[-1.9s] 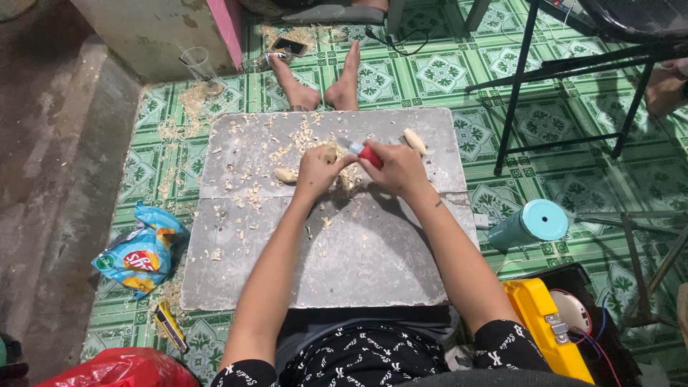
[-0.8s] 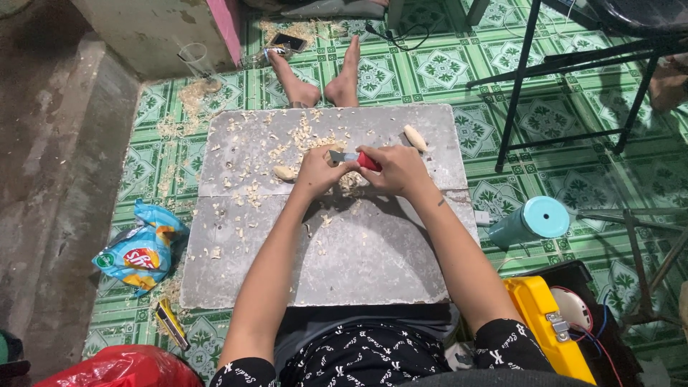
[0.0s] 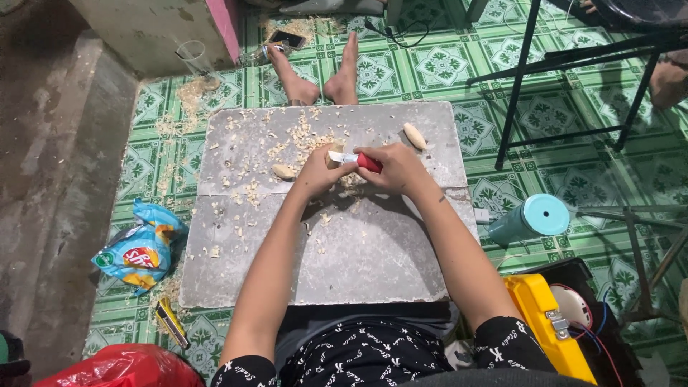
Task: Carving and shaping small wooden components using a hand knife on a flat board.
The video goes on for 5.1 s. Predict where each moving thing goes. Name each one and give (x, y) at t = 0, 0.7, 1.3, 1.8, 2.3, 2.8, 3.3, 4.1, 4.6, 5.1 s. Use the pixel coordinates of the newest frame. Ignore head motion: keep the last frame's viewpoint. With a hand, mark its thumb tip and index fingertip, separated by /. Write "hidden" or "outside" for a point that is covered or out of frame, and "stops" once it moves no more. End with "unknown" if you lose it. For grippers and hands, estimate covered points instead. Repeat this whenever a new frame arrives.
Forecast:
red-handled utility knife: (359, 160) (359, 157) (360, 153) (358, 158) (362, 144) (359, 147) (358, 150) (358, 157) (360, 154) (358, 163)
left hand: (360, 169)/(344, 167) (362, 160)/(334, 166) (361, 160)/(335, 162) (360, 165)/(336, 167) (352, 151)/(324, 163) (351, 148)/(335, 159) (350, 158)/(345, 154) (360, 160)/(338, 166) (363, 160)/(340, 160) (362, 169)/(346, 167)
right hand: (361, 170)/(358, 151) (361, 168)/(359, 149) (361, 165)/(360, 147) (361, 168)/(358, 150) (364, 157)/(365, 139) (360, 164)/(362, 137) (360, 160)/(360, 140) (361, 167)/(358, 149) (362, 164)/(361, 146) (361, 174)/(356, 156)

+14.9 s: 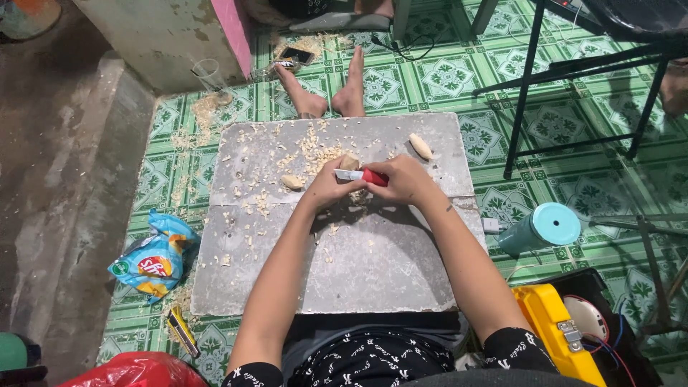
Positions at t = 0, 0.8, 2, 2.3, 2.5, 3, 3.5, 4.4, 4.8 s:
red-handled utility knife: (363, 175) (371, 158) (364, 172) (365, 171) (366, 167) (368, 159) (363, 170) (366, 158) (364, 169)
small wooden piece: (349, 164) (344, 165) (348, 162) (347, 163) (346, 162) (336, 158) (345, 160) (337, 159) (345, 158)
left hand: (369, 186)/(353, 177) (375, 171)/(352, 177) (369, 180)/(355, 174) (368, 181)/(352, 178) (368, 178)/(353, 173) (366, 168)/(343, 170) (366, 178)/(352, 170) (365, 167)/(346, 164) (366, 177)/(352, 169)
right hand: (369, 188)/(364, 171) (372, 171)/(374, 154) (369, 183)/(366, 167) (371, 182)/(367, 164) (372, 179)/(369, 161) (370, 173)/(371, 154) (368, 182)/(366, 163) (367, 170)/(366, 150) (366, 179)/(362, 161)

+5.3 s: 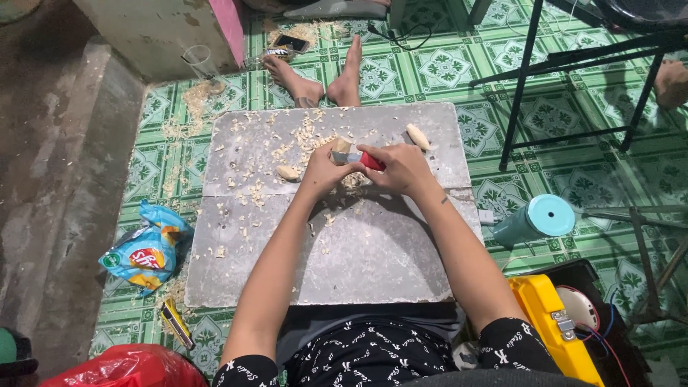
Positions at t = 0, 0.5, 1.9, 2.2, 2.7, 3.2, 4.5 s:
red-handled utility knife: (361, 158) (363, 145) (358, 159) (359, 156) (366, 144) (361, 157) (361, 150)
left hand: (364, 170)/(350, 159) (361, 159)/(336, 158) (362, 169)/(347, 161) (358, 164)/(343, 159) (360, 155)/(352, 153) (360, 160)/(351, 154) (361, 159)/(336, 157)
right hand: (365, 168)/(359, 150) (365, 158)/(363, 140) (362, 170)/(359, 150) (363, 168)/(362, 148) (368, 155)/(368, 135) (363, 168)/(361, 150) (364, 164)/(367, 146)

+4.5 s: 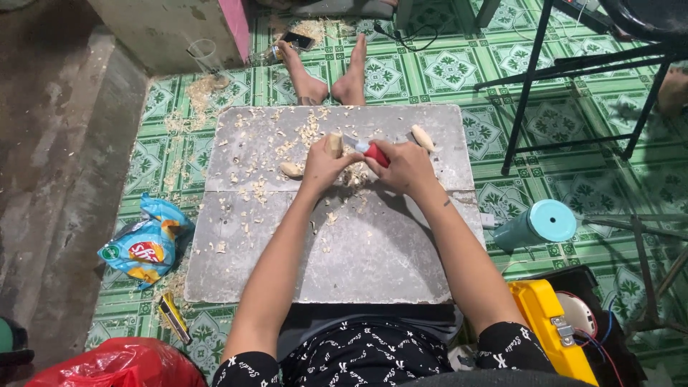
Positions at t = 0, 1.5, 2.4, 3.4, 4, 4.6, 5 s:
red-handled utility knife: (368, 149) (366, 152) (365, 164) (369, 153) (368, 155) (364, 165) (366, 161)
small wooden piece: (335, 145) (336, 151) (348, 154) (344, 153) (342, 157) (348, 156) (345, 152)
left hand: (368, 158)/(342, 156) (366, 157)/(347, 156) (368, 170)/(355, 166) (364, 157)/(349, 158) (365, 164)/(353, 164) (371, 173)/(355, 169) (372, 168)/(350, 165)
right hand: (369, 164)/(373, 146) (368, 163)/(368, 145) (369, 175)/(363, 156) (373, 163)/(372, 147) (370, 165)/(370, 151) (369, 178)/(366, 161) (370, 171)/(368, 153)

